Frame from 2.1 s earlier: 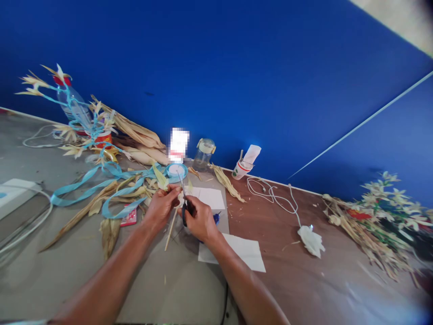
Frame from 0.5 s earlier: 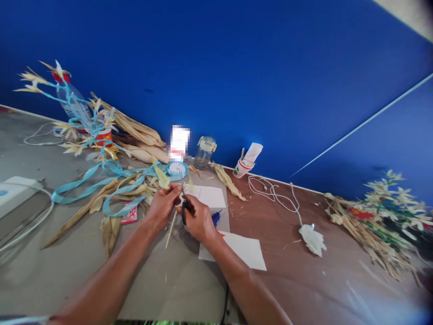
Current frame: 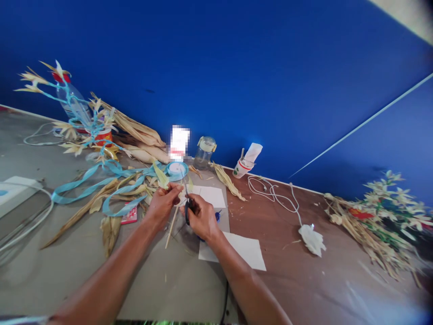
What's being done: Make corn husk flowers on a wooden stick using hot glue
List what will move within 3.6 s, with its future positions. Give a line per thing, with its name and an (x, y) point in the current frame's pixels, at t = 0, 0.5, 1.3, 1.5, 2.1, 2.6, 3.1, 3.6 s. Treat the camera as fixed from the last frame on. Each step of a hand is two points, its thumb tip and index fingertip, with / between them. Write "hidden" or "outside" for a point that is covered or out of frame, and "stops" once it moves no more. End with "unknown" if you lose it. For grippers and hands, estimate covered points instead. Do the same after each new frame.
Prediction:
small corn husk flower: (181, 194) (181, 196) (183, 193) (184, 193) (180, 189) (180, 189) (189, 191) (193, 189)
left hand: (183, 187)/(179, 191) (183, 188)/(179, 192) (184, 187)/(181, 194) (185, 188)/(183, 194) (189, 192)/(189, 195) (183, 195)/(188, 189) (193, 200)/(193, 187) (194, 196)/(194, 197)
right hand: (184, 209)/(184, 198) (183, 209)/(182, 199) (190, 200)/(196, 187) (193, 200)/(187, 193) (188, 189)/(187, 190) (186, 193)/(187, 194) (194, 191)/(195, 194) (202, 188)/(202, 190)

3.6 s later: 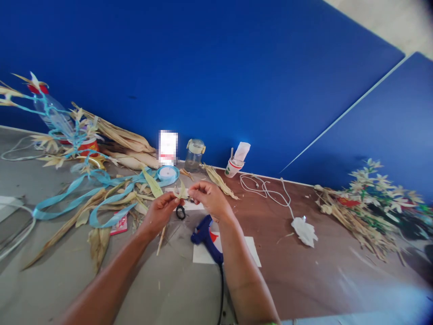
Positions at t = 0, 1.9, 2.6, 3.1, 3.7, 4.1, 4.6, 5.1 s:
blue hot glue gun: (202, 234) (202, 234) (202, 234) (202, 234) (202, 234) (202, 234) (203, 234) (214, 214)
small corn husk flower: (181, 193) (178, 196) (178, 193) (182, 199) (179, 198) (170, 197) stops
left hand: (182, 199)/(184, 201) (180, 198)/(179, 195) (180, 197)/(181, 199) (182, 202)/(180, 205) (181, 199)/(180, 203) (177, 195)/(171, 200) stops

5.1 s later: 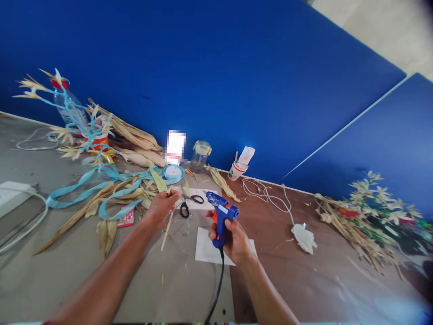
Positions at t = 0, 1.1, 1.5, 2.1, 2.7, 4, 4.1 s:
blue hot glue gun: (221, 213) (203, 218) stops
right hand: (225, 222)/(214, 217) (198, 227)/(194, 225) (197, 227)/(194, 227) (196, 227)/(194, 228) (196, 228)/(194, 228) (195, 231)/(194, 230) (194, 231)/(194, 230)

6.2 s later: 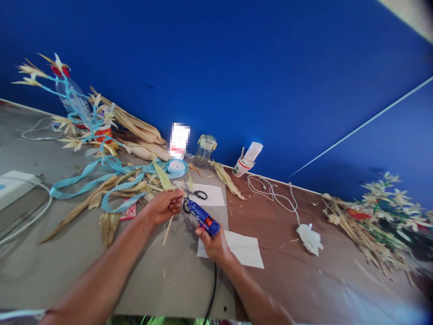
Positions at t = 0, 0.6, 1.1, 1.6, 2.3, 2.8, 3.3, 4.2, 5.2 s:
left hand: (185, 192)/(177, 197) (184, 191)/(177, 196) (187, 193)/(178, 197) (185, 191)/(177, 196) (188, 191)/(182, 196) (194, 197)/(190, 203) (191, 197)/(188, 202) (190, 195)/(187, 203) (186, 189)/(184, 193)
right hand: (196, 229)/(198, 229) (197, 230)/(198, 228) (197, 231)/(198, 228) (196, 229)/(199, 229) (208, 229)/(212, 221) (202, 200)/(198, 200) (191, 200)/(192, 198) (196, 195)/(195, 197) (192, 196)/(189, 199)

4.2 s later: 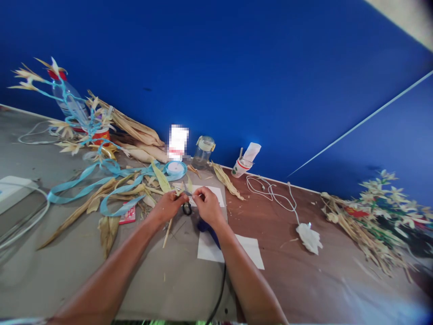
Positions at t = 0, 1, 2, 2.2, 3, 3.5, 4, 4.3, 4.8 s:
small corn husk flower: (183, 192) (181, 192) (179, 191) (183, 190) (192, 193) (194, 196) stops
left hand: (189, 197)/(186, 205) (185, 191)/(183, 195) (179, 189)/(179, 188) (181, 189)/(178, 185) (191, 198)/(188, 197) stops
right hand: (195, 196)/(194, 198) (191, 198)/(188, 201) (185, 205)/(183, 206) (196, 191)/(197, 193) (202, 189)/(202, 191) stops

